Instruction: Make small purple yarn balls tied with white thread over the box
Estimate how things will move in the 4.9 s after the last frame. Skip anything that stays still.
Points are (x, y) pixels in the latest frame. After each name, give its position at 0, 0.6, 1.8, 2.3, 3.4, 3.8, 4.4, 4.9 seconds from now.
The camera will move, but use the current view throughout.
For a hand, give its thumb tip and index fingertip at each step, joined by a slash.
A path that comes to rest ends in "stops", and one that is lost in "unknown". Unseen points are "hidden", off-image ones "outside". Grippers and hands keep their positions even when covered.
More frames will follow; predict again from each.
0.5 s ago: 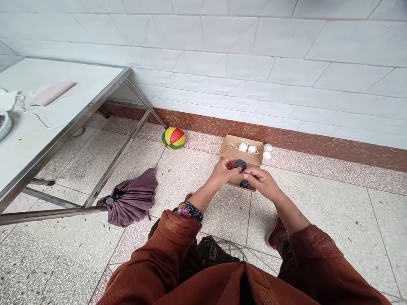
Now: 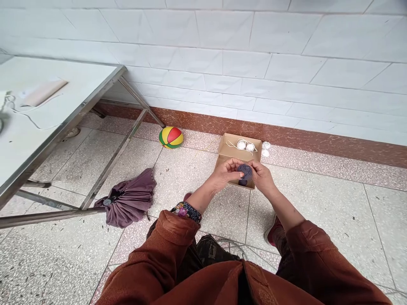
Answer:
purple yarn ball: (244, 172) (245, 175) (237, 161) (248, 175) (239, 161) (247, 174) (240, 164) (247, 171)
left hand: (245, 175)/(242, 166) (246, 179)/(243, 169) (239, 166)/(234, 158) (247, 180)/(246, 169) (240, 165)/(235, 154) (248, 180)/(247, 165) (243, 170)/(240, 160) (247, 174)/(251, 163)
right hand: (245, 166)/(246, 171) (250, 163)/(250, 168) (233, 178)/(234, 184) (253, 160)/(250, 165) (237, 177)/(237, 182) (259, 161)/(257, 165) (244, 173)/(242, 176) (250, 164)/(249, 167)

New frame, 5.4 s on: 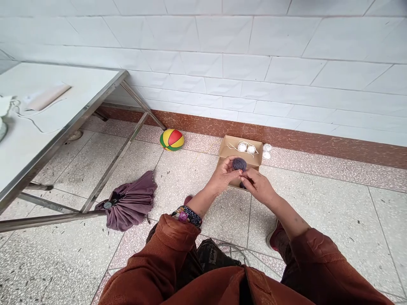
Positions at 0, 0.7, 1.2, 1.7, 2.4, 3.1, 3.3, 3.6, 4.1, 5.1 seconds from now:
purple yarn ball: (239, 164) (249, 178) (237, 168) (244, 174) (248, 177) (247, 181) (247, 176) (239, 168) (248, 177) (244, 172)
left hand: (243, 172)/(242, 159) (249, 185)/(254, 164) (240, 176)/(242, 161) (244, 183)/(248, 165) (247, 186)/(249, 165) (247, 190)/(249, 167) (247, 184)/(248, 165) (240, 177)/(238, 162) (249, 187)/(250, 166) (248, 180)/(246, 169)
right hand: (242, 178)/(240, 180) (249, 168)/(249, 170) (242, 181)/(239, 182) (250, 169)/(249, 173) (251, 168)/(250, 172) (250, 169)/(249, 173) (247, 172)/(246, 175) (241, 183)/(241, 187) (249, 170)/(248, 174) (245, 175)/(244, 177)

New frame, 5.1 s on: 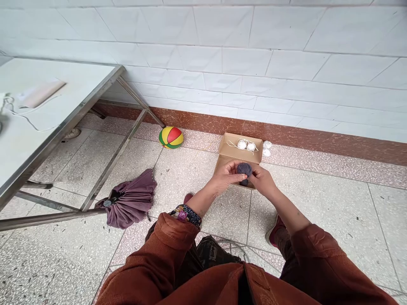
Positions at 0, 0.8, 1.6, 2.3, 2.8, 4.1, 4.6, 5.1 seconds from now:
purple yarn ball: (244, 170) (247, 175) (246, 170) (241, 172) (243, 168) (240, 171) (238, 165) (248, 180)
left hand: (248, 178)/(246, 167) (250, 179)/(249, 164) (246, 174)/(248, 164) (246, 177)/(242, 171) (241, 171)/(245, 160) (242, 178)/(240, 159) (239, 169)/(237, 157) (247, 184)/(249, 163)

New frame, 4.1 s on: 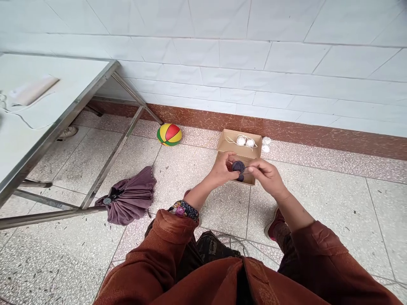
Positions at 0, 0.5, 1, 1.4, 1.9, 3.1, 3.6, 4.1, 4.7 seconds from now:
purple yarn ball: (238, 167) (236, 161) (246, 176) (234, 160) (246, 173) (237, 162) (246, 172) (237, 163) (240, 166)
left hand: (240, 174)/(238, 155) (237, 166)/(235, 153) (245, 180)/(247, 159) (235, 163)/(233, 155) (244, 176)/(248, 159) (241, 169)/(240, 157) (246, 178)/(249, 162) (240, 169)/(238, 158) (239, 172)/(244, 159)
right hand: (248, 169)/(246, 172) (239, 174)/(238, 178) (247, 164)/(247, 169) (235, 180)/(237, 185) (247, 164)/(247, 168) (238, 178)/(237, 181) (250, 161)/(250, 166) (239, 177)/(238, 179) (247, 165)/(246, 168)

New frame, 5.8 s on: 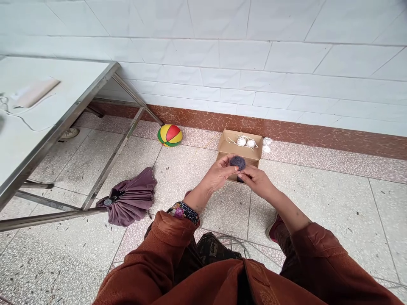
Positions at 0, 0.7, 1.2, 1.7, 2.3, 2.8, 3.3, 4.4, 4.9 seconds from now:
purple yarn ball: (237, 163) (247, 177) (236, 165) (248, 176) (237, 165) (245, 177) (236, 162) (241, 164) (237, 165)
left hand: (239, 169)/(239, 158) (246, 186)/(250, 160) (242, 173)/(239, 162) (250, 184)/(251, 162) (242, 173)/(236, 162) (250, 185)/(244, 170) (237, 167)/(238, 157) (243, 171)/(242, 160) (240, 174)/(236, 162)
right hand: (240, 174)/(238, 177) (246, 165)/(247, 169) (241, 177)/(240, 178) (245, 166)/(246, 170) (243, 176)/(242, 179) (242, 167)/(245, 170) (241, 167)/(240, 171) (243, 168)/(242, 171) (248, 169)/(247, 172)

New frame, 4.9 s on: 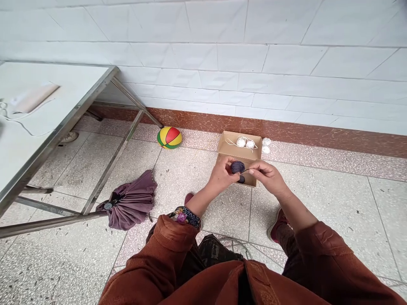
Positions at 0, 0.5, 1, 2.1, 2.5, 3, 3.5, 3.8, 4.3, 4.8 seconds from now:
purple yarn ball: (237, 167) (240, 166) (244, 175) (241, 166) (238, 169) (234, 162) (247, 176) (233, 160) (247, 175) (237, 166)
left hand: (240, 175)/(236, 164) (241, 172)/(236, 163) (246, 182)/(243, 172) (241, 170)/(241, 161) (242, 177)/(240, 166) (237, 167)/(235, 159) (247, 180)/(250, 165) (236, 165)/(234, 156) (246, 179)/(249, 164) (241, 174)/(239, 161)
right hand: (248, 171)/(248, 174) (242, 171)/(243, 175) (248, 167)/(248, 171) (245, 169)/(244, 173) (245, 175)/(245, 178) (239, 179)/(239, 182) (251, 164)/(251, 169) (239, 179)/(238, 182) (250, 165)/(250, 170) (245, 175)/(244, 178)

